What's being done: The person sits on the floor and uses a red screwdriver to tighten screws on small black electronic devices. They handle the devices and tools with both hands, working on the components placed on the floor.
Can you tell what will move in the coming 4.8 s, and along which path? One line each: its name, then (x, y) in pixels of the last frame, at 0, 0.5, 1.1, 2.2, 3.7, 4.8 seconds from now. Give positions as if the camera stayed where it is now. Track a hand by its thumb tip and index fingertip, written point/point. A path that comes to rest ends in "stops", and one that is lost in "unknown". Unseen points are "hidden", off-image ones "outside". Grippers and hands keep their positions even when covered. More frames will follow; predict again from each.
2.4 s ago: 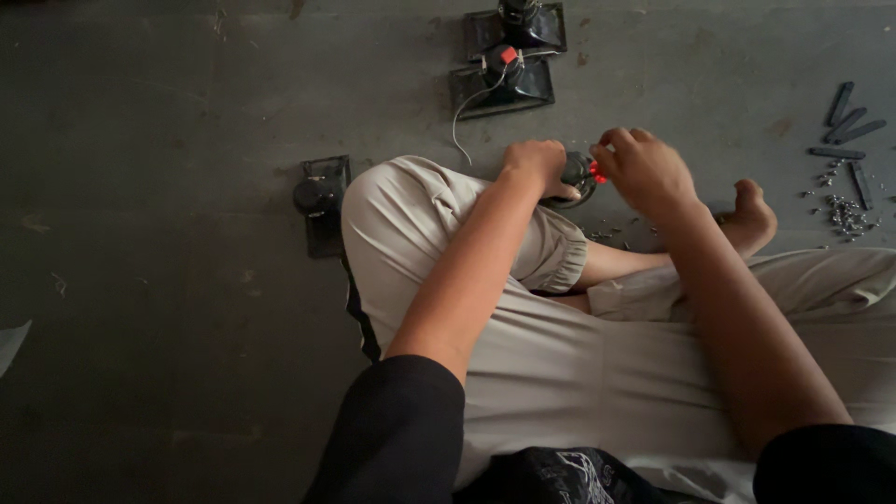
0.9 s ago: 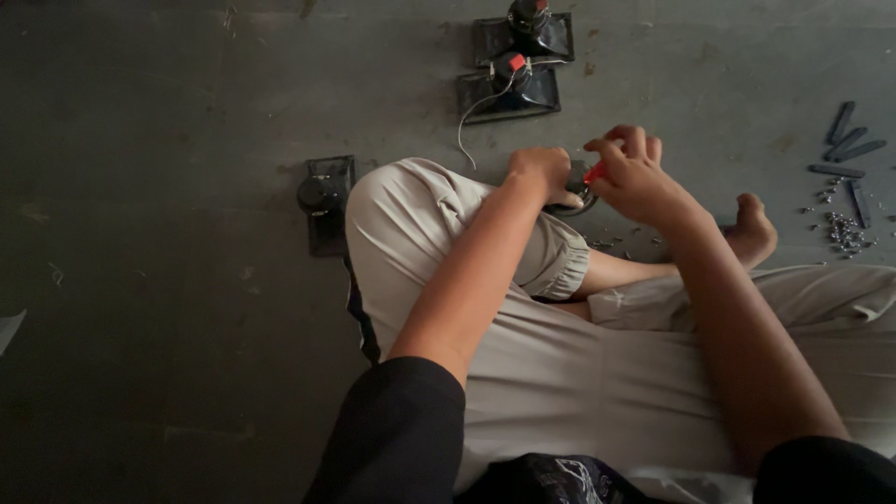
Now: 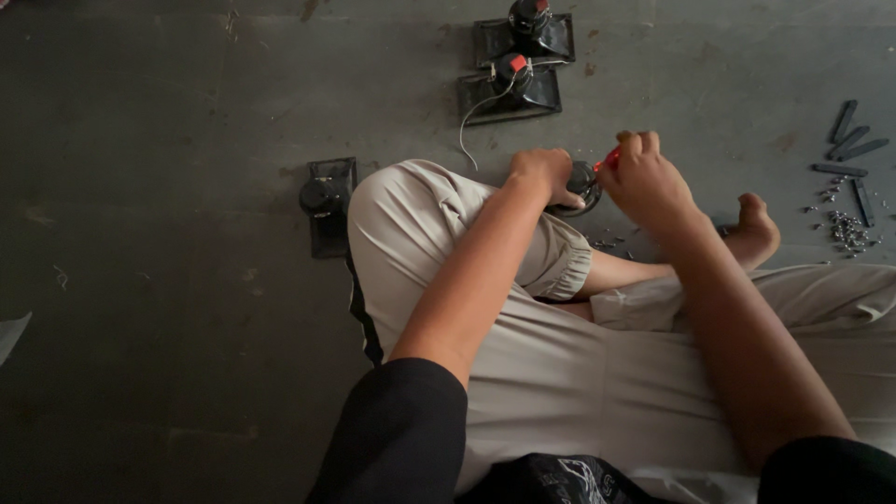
red-handled screwdriver: (608, 162) (598, 174) (601, 167) (616, 177) (597, 179) (609, 164)
right hand: (595, 162)/(623, 130) (595, 177)/(607, 142) (597, 170)/(613, 151) (612, 175)/(629, 152) (593, 172)/(615, 160) (603, 175)/(609, 146)

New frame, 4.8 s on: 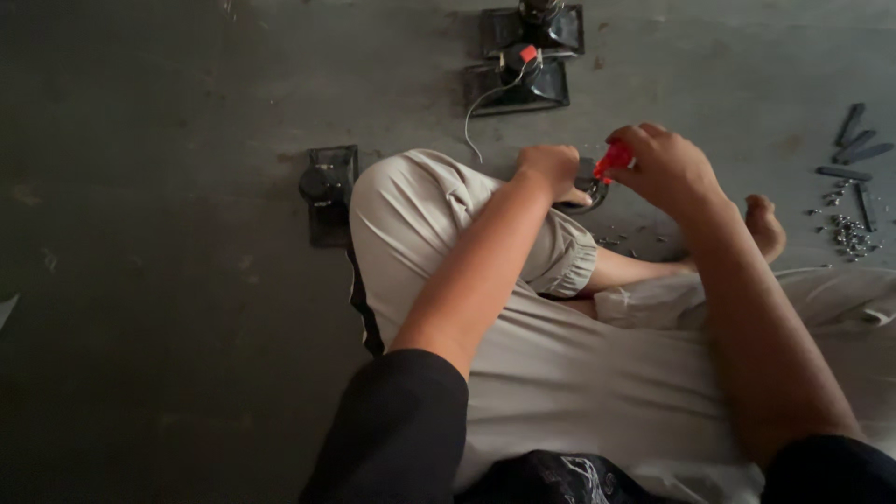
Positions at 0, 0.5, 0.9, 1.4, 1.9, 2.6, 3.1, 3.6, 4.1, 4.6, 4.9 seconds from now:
red-handled screwdriver: (613, 160) (611, 163) (610, 166) (672, 199) (651, 181) (651, 181) (651, 181) (651, 181) (651, 181) (651, 181) hidden
left hand: (588, 205)/(566, 165) (584, 204)/(570, 159) (589, 205)/(567, 165) (591, 201)/(563, 171) (590, 174)/(586, 119) (565, 179)/(592, 163) (570, 193)/(583, 153) (567, 193)/(584, 151) (570, 194)/(584, 151) (573, 195)/(582, 164) (575, 197)/(582, 166)
right hand: (607, 171)/(614, 141) (588, 164)/(627, 163) (602, 181)/(615, 153) (662, 184)/(694, 162) (657, 217)/(647, 191) (647, 217)/(651, 218) (647, 214)/(650, 215) (634, 219)/(637, 218) (622, 227)/(625, 225) (618, 190)/(623, 182) (610, 182)/(615, 171)

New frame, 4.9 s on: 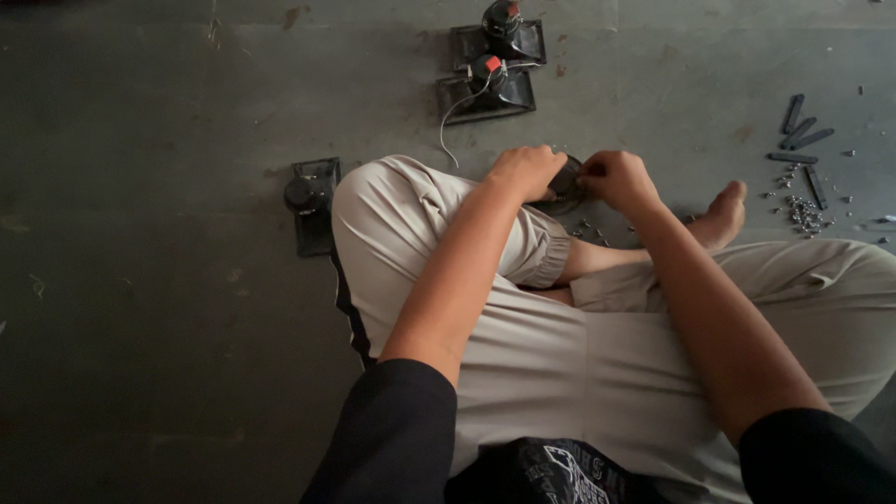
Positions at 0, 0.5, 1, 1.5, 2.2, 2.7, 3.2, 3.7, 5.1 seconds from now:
red-handled screwdriver: hidden hidden hidden hidden hidden hidden (601, 172) (615, 128) (583, 157)
right hand: (579, 179)/(584, 169) (575, 170)/(580, 159) (575, 171)/(576, 161) (575, 169)/(579, 168) (571, 169)/(571, 177) (568, 166)/(577, 176) (605, 172)/(613, 163) (601, 141)/(631, 99) (582, 150)/(597, 135)

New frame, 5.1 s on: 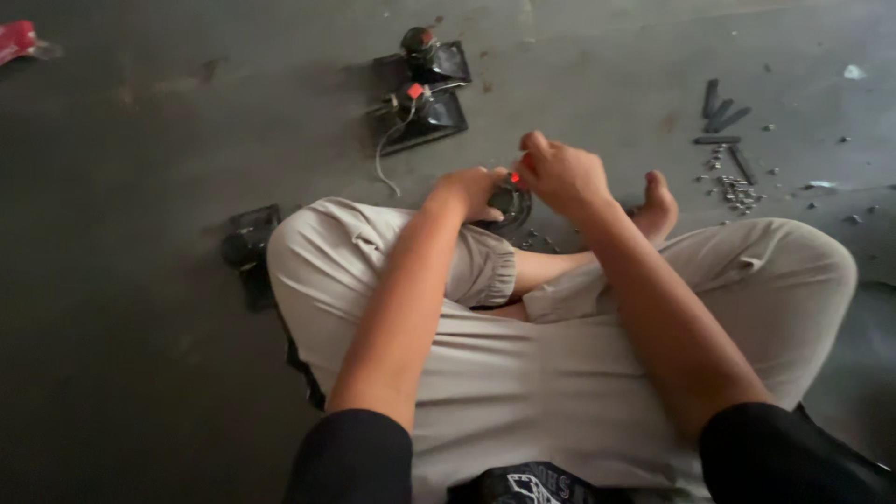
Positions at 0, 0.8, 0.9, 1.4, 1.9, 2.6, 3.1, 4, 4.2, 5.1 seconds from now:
right hand: (519, 167)/(531, 150) (523, 164)/(529, 149) (531, 162)/(540, 155) (513, 173)/(523, 138) (508, 171)/(540, 150) (518, 161)/(548, 156) (512, 169)/(528, 150) (508, 180)/(514, 153) (516, 172)/(529, 158) (548, 183)/(528, 172)

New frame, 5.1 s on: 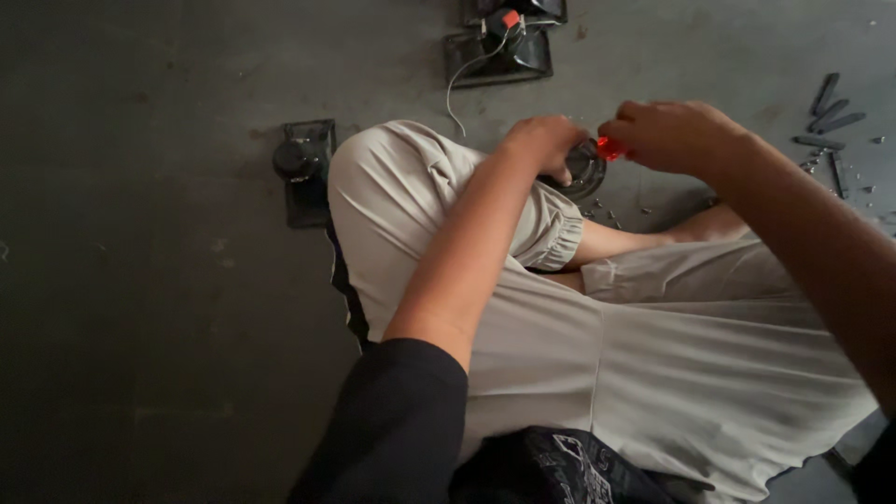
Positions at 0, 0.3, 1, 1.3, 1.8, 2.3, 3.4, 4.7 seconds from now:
right hand: (628, 156)/(608, 139) (629, 156)/(605, 152) (614, 165)/(598, 134) (624, 162)/(614, 149) (597, 153)/(604, 120) (600, 148)/(616, 148) (586, 149)/(608, 148) (585, 152)/(594, 110)

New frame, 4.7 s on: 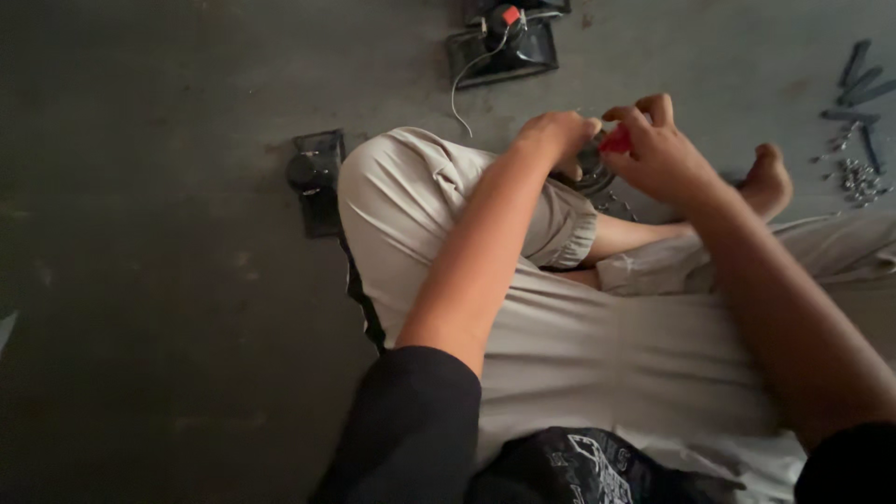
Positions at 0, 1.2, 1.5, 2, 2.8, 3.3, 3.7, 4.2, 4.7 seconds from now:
red-handled screwdriver: (616, 141) (620, 132) (622, 128) (613, 132) (623, 117) (680, 162) (715, 174) stops
round black speaker driver: (588, 162) (585, 160) (586, 162) (585, 162) (587, 158) (580, 129) (580, 139) stops
left hand: (570, 177)/(588, 134) (568, 178)/(585, 135) (568, 178)/(585, 134) (572, 176)/(589, 132) (572, 177)/(591, 132) (589, 168)/(558, 120) (560, 143)/(596, 119) (566, 164)/(586, 121) (567, 162)/(584, 124)
right hand: (603, 154)/(610, 110) (610, 153)/(618, 121) (602, 146)/(630, 114) (601, 139)/(614, 122) (605, 114)/(646, 117) (676, 147)/(690, 128) (625, 189)/(615, 178) (616, 165)/(617, 153) (609, 138)/(611, 127)

